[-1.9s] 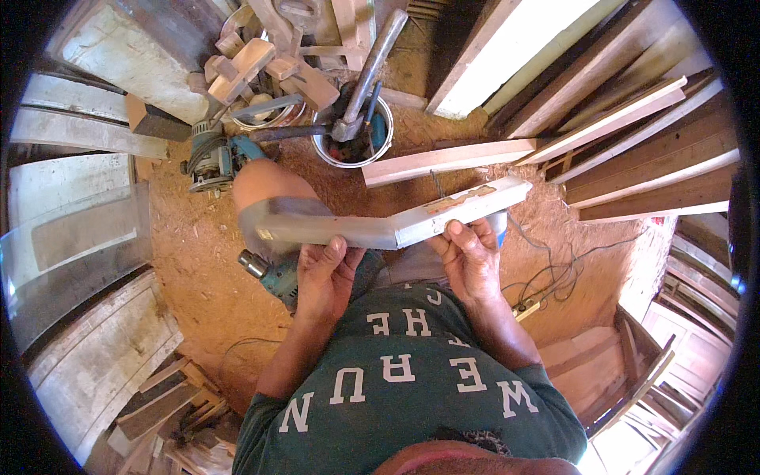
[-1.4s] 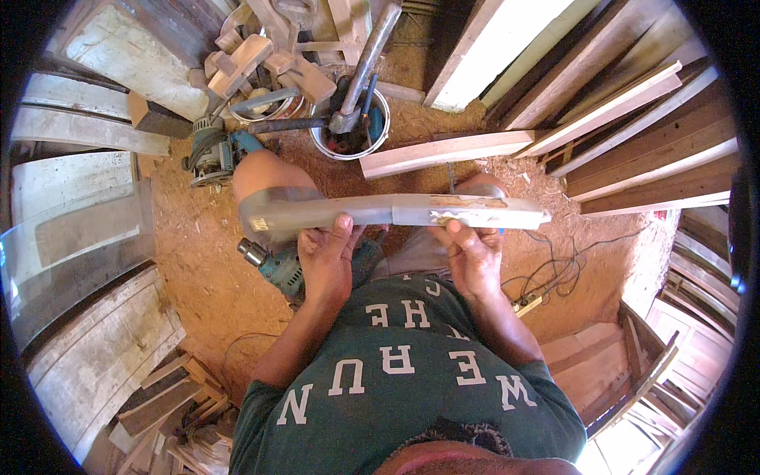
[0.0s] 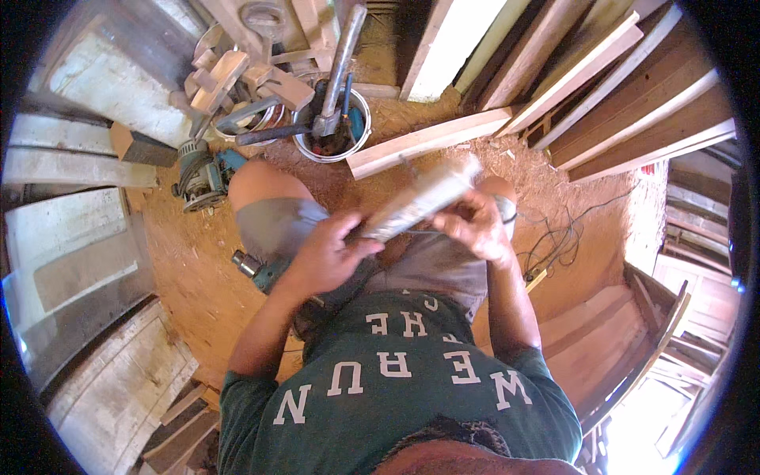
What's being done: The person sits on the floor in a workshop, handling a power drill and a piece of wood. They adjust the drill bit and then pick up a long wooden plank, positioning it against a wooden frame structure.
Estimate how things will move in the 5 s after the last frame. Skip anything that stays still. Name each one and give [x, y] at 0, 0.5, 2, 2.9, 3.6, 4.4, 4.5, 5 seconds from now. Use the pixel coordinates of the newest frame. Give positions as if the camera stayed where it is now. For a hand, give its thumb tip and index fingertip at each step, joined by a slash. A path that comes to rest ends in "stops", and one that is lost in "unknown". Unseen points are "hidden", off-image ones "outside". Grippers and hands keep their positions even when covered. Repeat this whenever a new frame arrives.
translucent plastic drill bit case: [418, 199] [302, 108] [446, 173] stops
steel drill bit: [408, 167] [453, 163] [418, 125] [414, 126] [401, 146] [267, 110] [259, 116] [233, 142]
small sledgehammer with metal handle: [340, 71] [340, 71] [340, 71] [340, 71] [340, 71] [340, 80] [334, 81] [400, 127]
left hand: [382, 246]/[377, 222] [327, 170]/[321, 144] [279, 155]/[275, 154] [306, 151]/[307, 155] [321, 179]/[323, 170] [273, 130]/[282, 128] [263, 141]/[274, 140] [240, 164]/[251, 163]
right hand: [437, 224]/[433, 208] [455, 179]/[458, 170] [402, 159]/[410, 133] [410, 165]/[408, 140] [418, 167]/[414, 161] [334, 57]/[362, 53] [327, 61]/[348, 60] [395, 120]/[400, 118]

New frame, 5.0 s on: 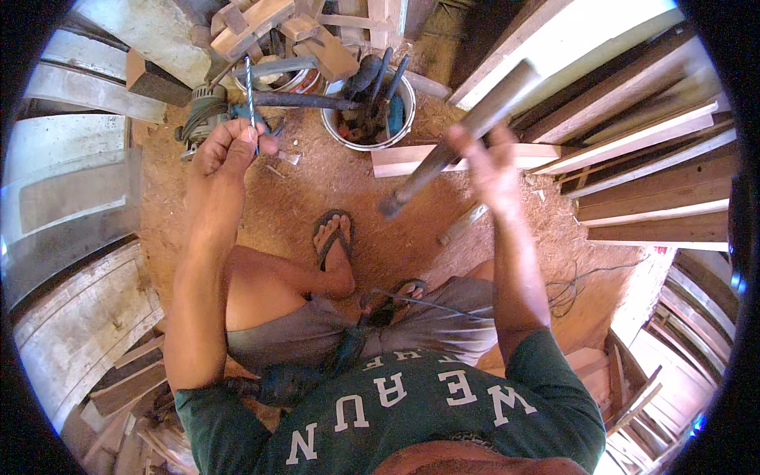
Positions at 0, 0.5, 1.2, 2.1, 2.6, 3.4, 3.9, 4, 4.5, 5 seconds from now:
steel drill bit: [251, 97] [221, 130] hidden hidden hidden hidden hidden hidden hidden hidden
small sledgehammer with metal handle: [457, 140] [402, 223] stops
white plastic tool bucket: [368, 109] [368, 109] [375, 124] [372, 125] [368, 121] [372, 127] stops
long black pincers: [387, 81] [387, 81] [387, 81] [387, 81] [379, 95] [430, 193] [429, 208] stops
flag-pattern screwdriver: hidden hidden hidden hidden hidden [386, 133] hidden hidden hidden [372, 117]
small blue box: [397, 114] [397, 114] [397, 114] [397, 114] [397, 114] [397, 114] [397, 114] [395, 116] [389, 125] [370, 128]
left hand: [249, 128]/[263, 129] [238, 159]/[244, 152] [341, 140]/[326, 123] [333, 132]/[320, 116] [327, 131]/[313, 119] [332, 134]/[320, 120] [331, 135]/[323, 116] [332, 133]/[325, 115] [326, 132]/[325, 118] [329, 135]/[329, 120]
right hand: [453, 130]/[455, 128] [404, 120]/[424, 114] [411, 135]/[416, 124] [409, 120]/[431, 98] [367, 125]/[370, 117] [438, 220]/[439, 215] [378, 149]/[389, 132] [371, 133]/[395, 115] [348, 134]/[383, 119] [354, 126]/[378, 119]

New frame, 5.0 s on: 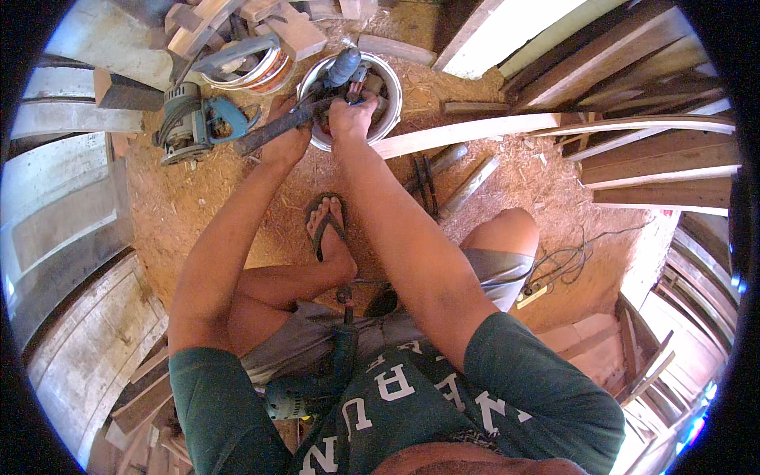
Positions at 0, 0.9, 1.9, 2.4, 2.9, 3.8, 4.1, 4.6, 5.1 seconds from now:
flag-pattern screwdriver: [355, 90] [391, 206] [377, 183] [378, 182] [371, 185] stops
small blue box: [354, 102] [421, 204] [386, 169] stops
small grey rectangular container: hidden [371, 93] [371, 93] [371, 93] hidden hidden [403, 183] [385, 177] [386, 174]
left hand: [309, 114]/[308, 99] [307, 115]/[299, 103] [314, 114]/[306, 101] [310, 114]/[301, 103] [310, 111]/[306, 100] [308, 118]/[304, 105] [311, 114]/[301, 101] [312, 119]/[301, 114] [314, 118]/[303, 115]
right hand: [336, 102]/[362, 93] [421, 220]/[408, 198] [393, 116]/[394, 107] [413, 190]/[409, 185] [367, 101]/[371, 98] [369, 108]/[367, 100] [409, 193]/[406, 172] [400, 182]/[399, 171] [393, 194]/[387, 186]

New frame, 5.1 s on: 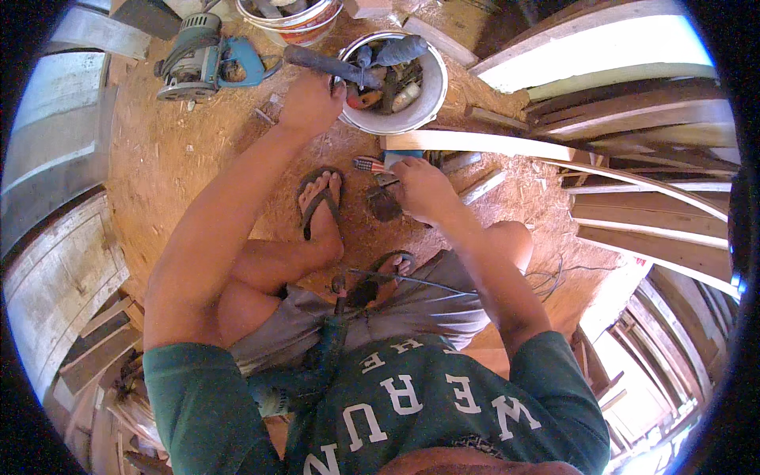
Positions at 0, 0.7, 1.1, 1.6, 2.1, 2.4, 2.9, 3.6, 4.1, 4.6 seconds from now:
small white bottle: [406, 97] hidden hidden [427, 180] [398, 181] [411, 198] stops
claw hammer with dark handle: [330, 67] [330, 67] [330, 67] [330, 67] [330, 67] [330, 67] [330, 67] [531, 87] [486, 174] [454, 171]
left hand: [340, 85]/[328, 79] [337, 82]/[330, 72] [337, 81]/[330, 65] [338, 85]/[328, 76] [341, 83]/[329, 76] [340, 82]/[331, 74] [340, 85]/[333, 68] [341, 82]/[340, 55] [339, 80]/[337, 60] [350, 79]/[344, 61]
right hand: [403, 183]/[398, 173] [392, 97]/[393, 91] [391, 97]/[393, 91] [438, 187]/[437, 168] [412, 187]/[414, 172] [403, 105]/[405, 100] [398, 78]/[400, 81] [456, 95]/[456, 79] [466, 173]/[462, 179] [438, 170]/[433, 177]

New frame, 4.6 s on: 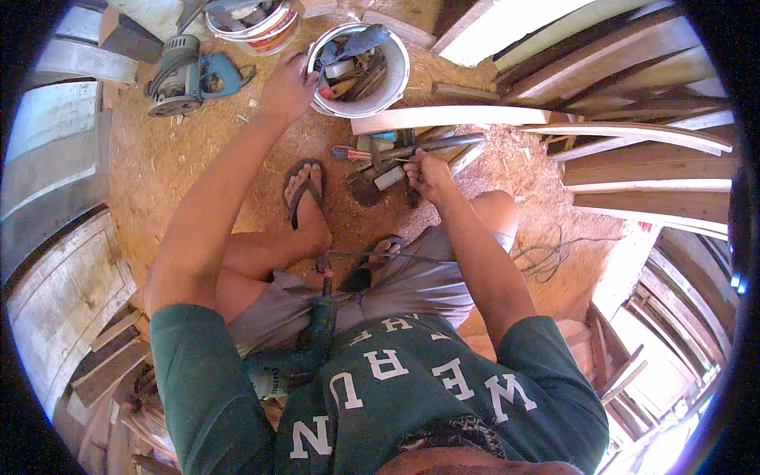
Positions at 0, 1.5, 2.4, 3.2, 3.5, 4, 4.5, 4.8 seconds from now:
claw hammer with dark handle: [427, 147] [406, 143] stops
chisel with wrapped blue-grey handle: [362, 42] [412, 101] [346, 95] [358, 93] [365, 92] stops
right hand: [415, 151]/[410, 158] [411, 116]/[424, 99] [373, 96]/[376, 96] [327, 117]/[326, 88] [369, 85]/[374, 81] [387, 111]/[389, 105] [371, 113]/[361, 98] [343, 82]/[339, 66]

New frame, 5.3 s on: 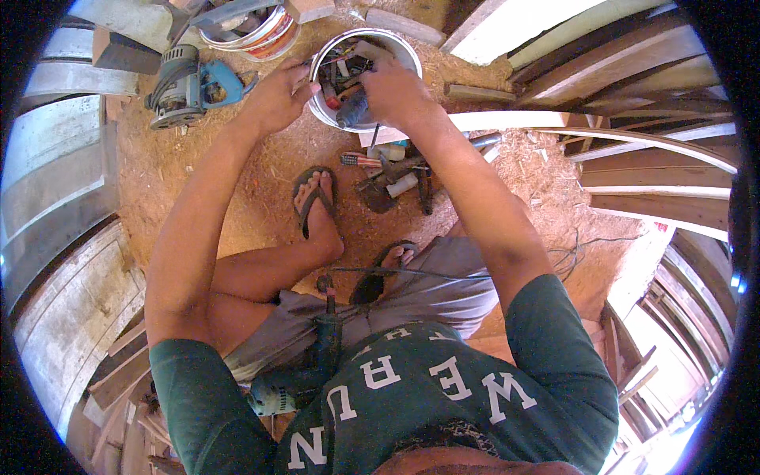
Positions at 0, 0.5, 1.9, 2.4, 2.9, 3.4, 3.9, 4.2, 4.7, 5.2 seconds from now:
white plastic tool bucket: [366, 80] [364, 79] [364, 79] [365, 79] [363, 78] [365, 82] [366, 82] [355, 73] [356, 78] [351, 64]
chisel with wrapped blue-grey handle: [353, 109] [386, 86] [384, 113] [384, 113] [384, 113] [384, 113] [386, 119] [384, 101] [387, 111] [386, 96]
left hand: [315, 87]/[310, 72] [316, 87]/[312, 71] [314, 85]/[311, 71] [314, 86]/[312, 72] [312, 86]/[306, 70] [316, 88]/[313, 71] [317, 89]/[315, 71] [307, 81]/[305, 66] [307, 88]/[303, 72] [298, 75]/[294, 61]
right hand: [381, 102]/[369, 83] [409, 97]/[399, 69] [362, 58]/[366, 57] [357, 62]/[359, 56] [357, 89]/[341, 86] [371, 92]/[362, 73] [384, 130]/[378, 106] [378, 114]/[375, 90] [380, 120]/[376, 96] [374, 103]/[370, 79]

